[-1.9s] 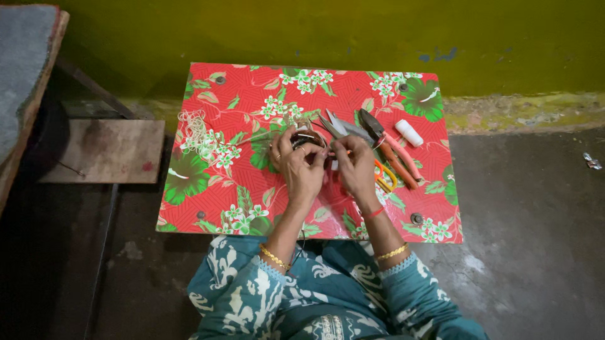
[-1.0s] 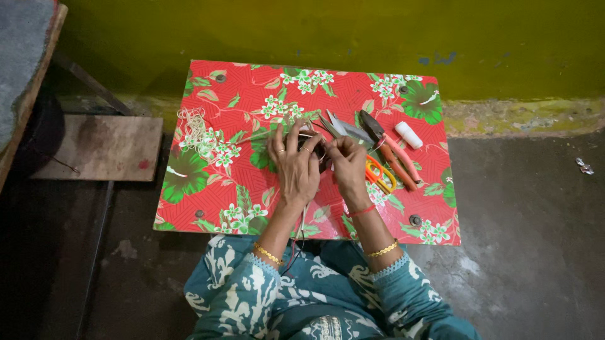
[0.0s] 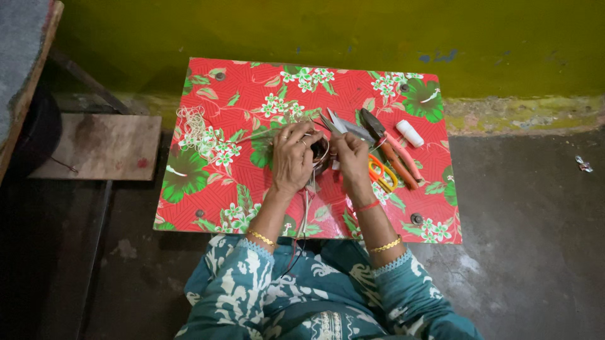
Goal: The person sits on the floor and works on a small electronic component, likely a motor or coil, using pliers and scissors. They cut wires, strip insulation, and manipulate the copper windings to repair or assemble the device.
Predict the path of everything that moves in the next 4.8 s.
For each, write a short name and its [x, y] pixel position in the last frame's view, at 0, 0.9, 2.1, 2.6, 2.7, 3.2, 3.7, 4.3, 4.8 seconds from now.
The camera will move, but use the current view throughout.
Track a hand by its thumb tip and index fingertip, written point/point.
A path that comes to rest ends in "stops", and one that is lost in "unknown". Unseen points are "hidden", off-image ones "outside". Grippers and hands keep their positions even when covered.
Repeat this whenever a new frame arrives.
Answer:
left hand: [308, 147]/[319, 135] [307, 148]/[320, 135] [308, 148]/[321, 134] [309, 148]/[321, 135] [309, 149]/[320, 135] [308, 148]/[317, 127] [309, 148]/[318, 131] [324, 158]/[319, 143] [327, 153]/[323, 150]
right hand: [335, 137]/[332, 145] [335, 135]/[334, 141] [331, 136]/[334, 138] [334, 132]/[337, 135] [334, 132]/[336, 133] [329, 129]/[333, 133] [351, 131]/[339, 136] [335, 139]/[333, 144] [331, 137]/[330, 144]

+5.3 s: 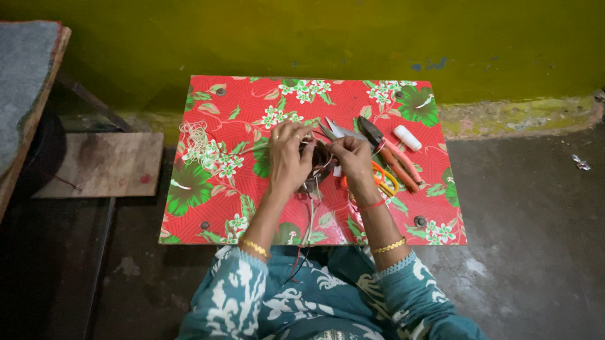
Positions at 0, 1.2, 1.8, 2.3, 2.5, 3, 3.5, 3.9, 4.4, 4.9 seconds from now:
left hand: [310, 143]/[309, 132] [316, 148]/[316, 142] [312, 145]/[315, 139] [310, 144]/[314, 139] [311, 144]/[314, 139] [312, 144]/[315, 138] [314, 145]/[316, 136] [320, 171]/[316, 160] [322, 170]/[319, 168] [323, 170]/[320, 168]
right hand: [330, 146]/[329, 150] [331, 147]/[329, 149] [325, 152]/[330, 151] [324, 155]/[332, 156] [323, 156]/[332, 155] [325, 151]/[330, 154] [333, 158]/[333, 165] [329, 158]/[331, 161] [328, 158]/[331, 151] [330, 148]/[330, 141]

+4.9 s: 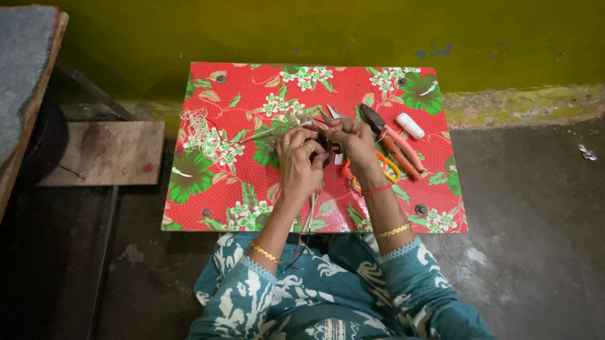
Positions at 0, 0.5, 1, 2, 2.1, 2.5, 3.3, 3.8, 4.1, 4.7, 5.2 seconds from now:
left hand: [323, 156]/[320, 153] [323, 155]/[320, 153] [327, 151]/[322, 150] [334, 152]/[323, 150] [334, 151]/[319, 146] [274, 164]/[260, 151] [287, 161]/[281, 139] [287, 159]/[280, 139] [287, 162]/[281, 143] [283, 160]/[270, 139] [283, 157]/[273, 140]
right hand: [331, 134]/[331, 127] [336, 135]/[327, 132] [331, 141]/[327, 135] [346, 143]/[346, 138] [343, 148]/[344, 141] [334, 160]/[334, 139] [341, 158]/[345, 139] [345, 157]/[356, 135] [342, 163]/[338, 149] [343, 159]/[341, 145] [341, 155]/[337, 148]

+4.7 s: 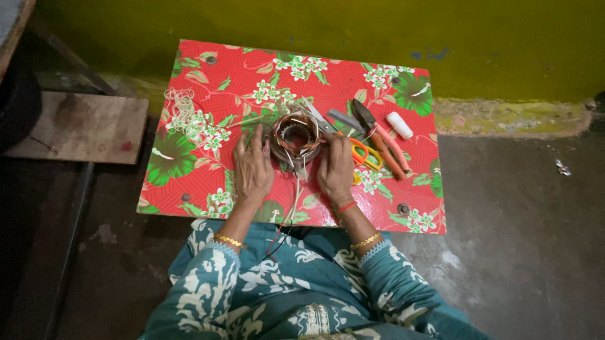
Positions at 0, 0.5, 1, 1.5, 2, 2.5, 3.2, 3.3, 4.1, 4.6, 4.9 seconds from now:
left hand: [267, 145]/[256, 123] [268, 142]/[259, 125] [262, 134]/[264, 130] [265, 114]/[271, 112] [266, 114]/[272, 113] [267, 113]/[272, 112] [267, 113]/[271, 111] [267, 113]/[272, 112] [268, 113]/[272, 111] [267, 112]/[273, 109] [280, 143]/[273, 132]
right hand: [327, 149]/[326, 135] [326, 146]/[322, 139] [325, 147]/[320, 142] [318, 145]/[316, 146] [312, 151]/[314, 147] [310, 152]/[313, 149] [321, 146]/[321, 144] [321, 145]/[321, 145] [320, 150]/[326, 144] [317, 147]/[323, 137] [317, 147]/[323, 139]

